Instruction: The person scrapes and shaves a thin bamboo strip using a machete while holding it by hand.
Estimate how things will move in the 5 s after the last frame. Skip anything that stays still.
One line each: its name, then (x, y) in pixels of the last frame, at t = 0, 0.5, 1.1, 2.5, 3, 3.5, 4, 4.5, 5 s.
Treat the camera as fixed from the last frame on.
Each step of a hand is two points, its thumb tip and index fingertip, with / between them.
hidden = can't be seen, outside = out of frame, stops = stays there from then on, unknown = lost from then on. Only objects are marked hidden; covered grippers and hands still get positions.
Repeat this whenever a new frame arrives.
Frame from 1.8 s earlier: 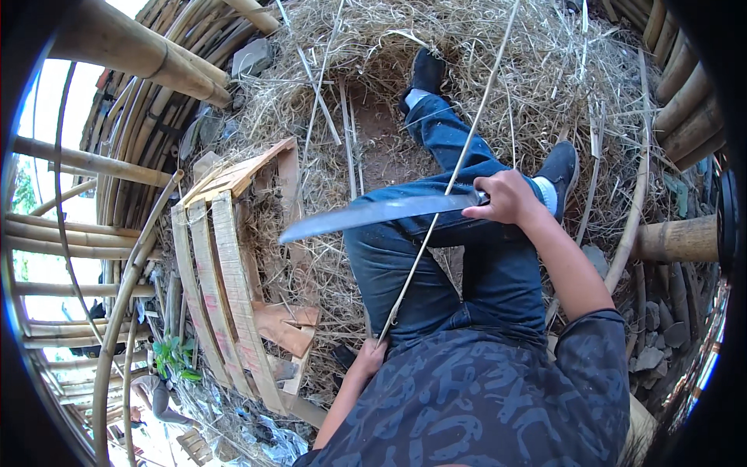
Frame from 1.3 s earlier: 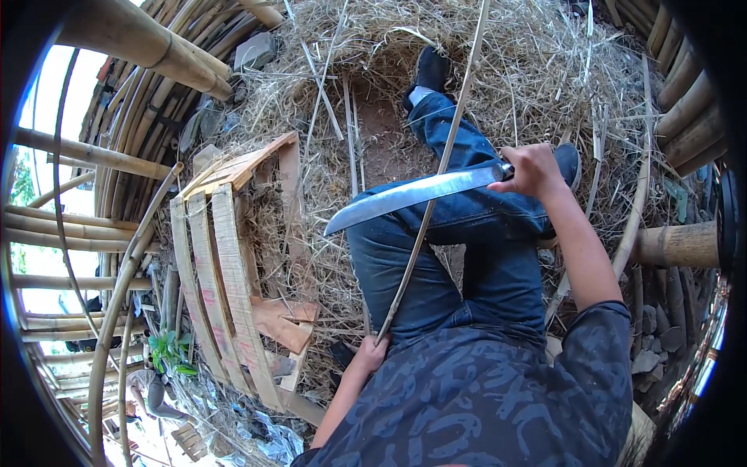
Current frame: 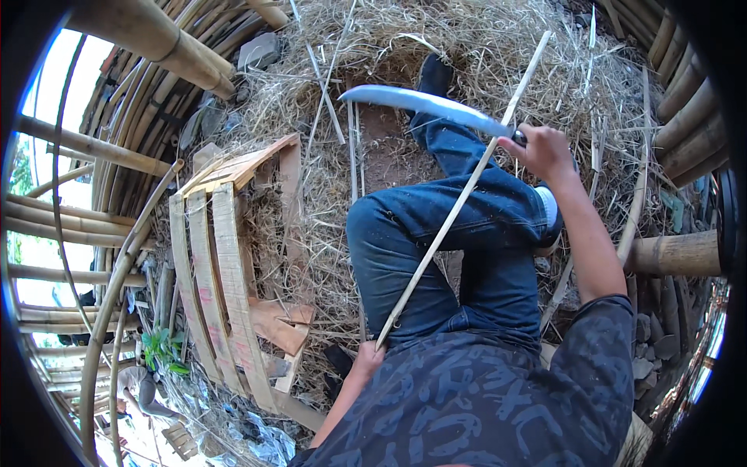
machete: (441, 107) (410, 196) (415, 204) (438, 118) (440, 102) (397, 234) (394, 234) (401, 216) (379, 203)
thin bamboo strip: (467, 191) (450, 175) (446, 173) (449, 171) (440, 176) (429, 178) (424, 180) (415, 175) (414, 173)
right hand: (496, 148)/(525, 143) (476, 207)/(503, 189) (477, 202)/(507, 183) (497, 173)/(527, 175) (503, 156)/(529, 156) (461, 247)/(487, 227) (460, 245)/(486, 227) (468, 217)/(498, 191) (448, 221)/(477, 202)

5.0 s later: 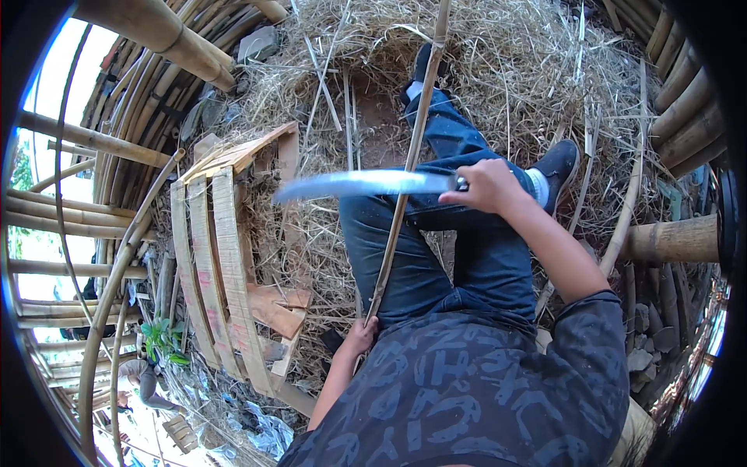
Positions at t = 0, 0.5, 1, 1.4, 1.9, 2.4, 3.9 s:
machete: (376, 182) (399, 132) (362, 230) (402, 92) (382, 221) (405, 205) (361, 204)
thin bamboo strip: (412, 158) (408, 169) (407, 176) (405, 173) (397, 176) (401, 174) (362, 180)
right hand: (443, 200)/(472, 183) (462, 153)/(489, 144) (414, 218)/(440, 189) (457, 134)/(481, 137) (444, 201)/(464, 173) (464, 191)/(485, 163) (423, 200)/(451, 174)

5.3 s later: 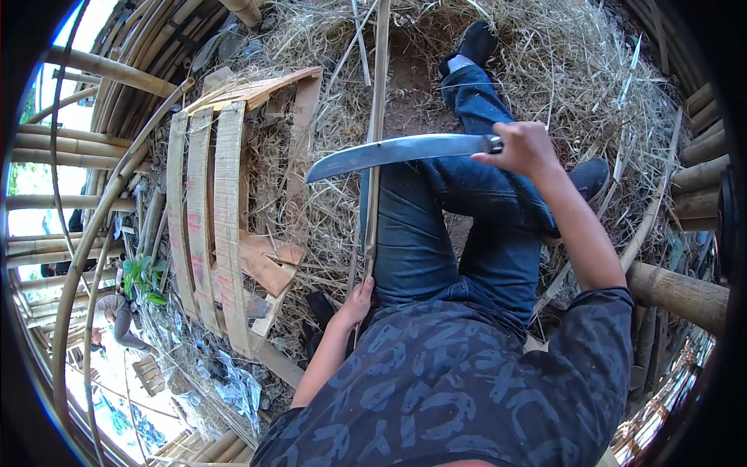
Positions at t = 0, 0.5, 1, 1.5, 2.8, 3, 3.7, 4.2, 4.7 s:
machete: (406, 148) (415, 136) (364, 149) (395, 122) (419, 110) (387, 152) (382, 175) (416, 87) (397, 130)
thin bamboo strip: (376, 134) (383, 131) (371, 135) (388, 141) (420, 145) (417, 136) (414, 147) (415, 153) (419, 155)
left hand: (369, 276)/(374, 282) (369, 275)/(373, 281) (369, 276)/(373, 281) (358, 282)/(359, 315) (374, 293)/(373, 321) stops
right hand: (472, 159)/(508, 142) (478, 133)/(510, 109) (427, 141)/(461, 116) (468, 129)/(507, 113) (482, 139)/(510, 131) (463, 164)/(494, 150) (455, 176)/(484, 158) (474, 131)/(501, 129) (464, 147)/(490, 138)

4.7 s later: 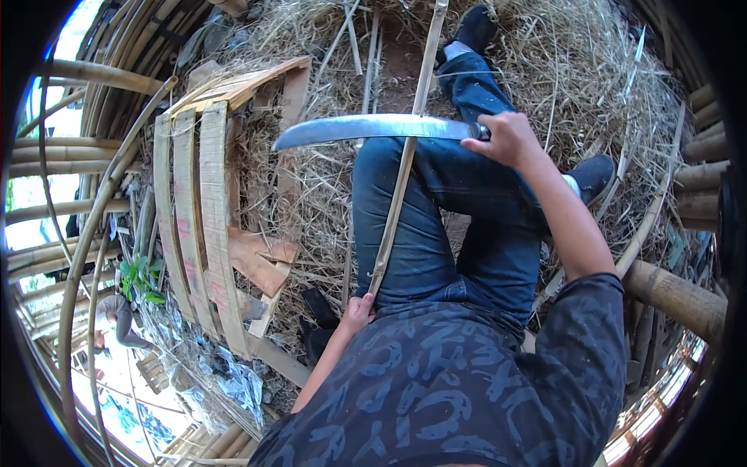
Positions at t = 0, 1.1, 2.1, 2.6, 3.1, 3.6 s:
machete: (385, 126) (368, 102) (384, 176) (389, 149) (398, 141) (409, 146)
thin bamboo strip: (410, 148) (410, 142) (412, 121) (416, 116) (414, 106) (417, 102)
right hand: (458, 144)/(485, 132) (452, 138)/(478, 122) (458, 144)/(483, 117) (467, 138)/(494, 119) (479, 120)/(503, 102) (482, 117)/(505, 98)

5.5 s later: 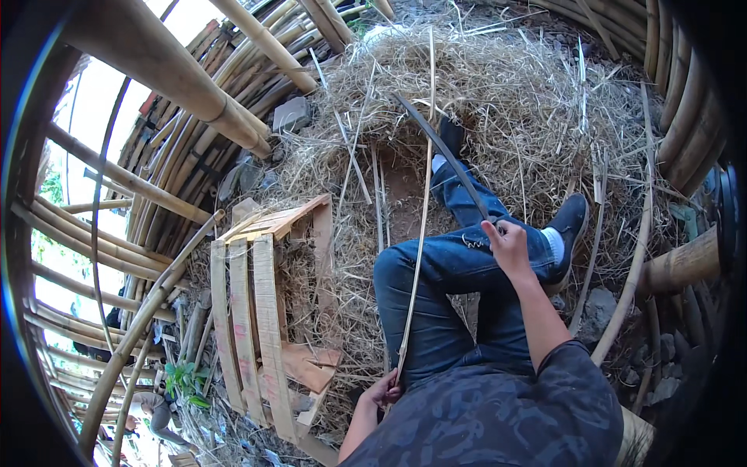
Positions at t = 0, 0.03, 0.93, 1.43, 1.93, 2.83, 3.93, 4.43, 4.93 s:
machete: (449, 158) (452, 156) (492, 143) (480, 197) (424, 173) (440, 137) (493, 204) (491, 207) (464, 215)
thin bamboo strip: (426, 204) (428, 203) (409, 196) (410, 196) (410, 197) (417, 211) (422, 223) (426, 234) (454, 236)
left hand: (393, 364)/(389, 388) (393, 363)/(390, 388) (393, 364)/(390, 389) (395, 365)/(391, 390) (395, 365)/(393, 388) (396, 367)/(394, 389) (395, 377)/(391, 398) (400, 372)/(399, 390) (402, 378)/(400, 384)
right hand: (482, 224)/(496, 242) (482, 226)/(494, 244) (498, 220)/(487, 246) (488, 242)/(477, 269) (461, 234)/(476, 241) (485, 187)/(501, 183) (500, 267)/(503, 282) (493, 273)/(503, 282) (497, 287)/(498, 281)

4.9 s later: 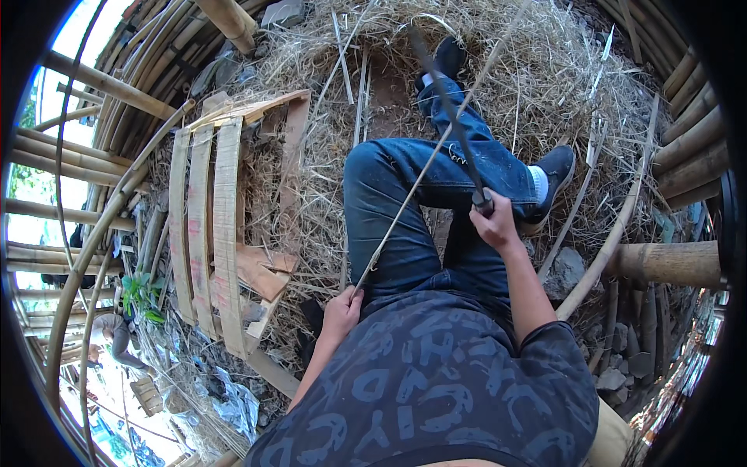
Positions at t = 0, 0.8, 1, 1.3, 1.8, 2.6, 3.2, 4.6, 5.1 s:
machete: (455, 126) (455, 210) (456, 97) (387, 163) (467, 179) (359, 187) (362, 174) (449, 188) (355, 180)
thin bamboo strip: (438, 148) (439, 155) (446, 152) (431, 158) (411, 179) (400, 179) (401, 183) (397, 191) (398, 190)
right hand: (476, 208)/(478, 203) (467, 217)/(468, 208) (490, 177)/(492, 172) (452, 225)/(454, 220) (470, 190)/(470, 184) (436, 232)/(435, 225) (440, 225)/(437, 217) (456, 196)/(456, 188) (443, 209)/(445, 200)

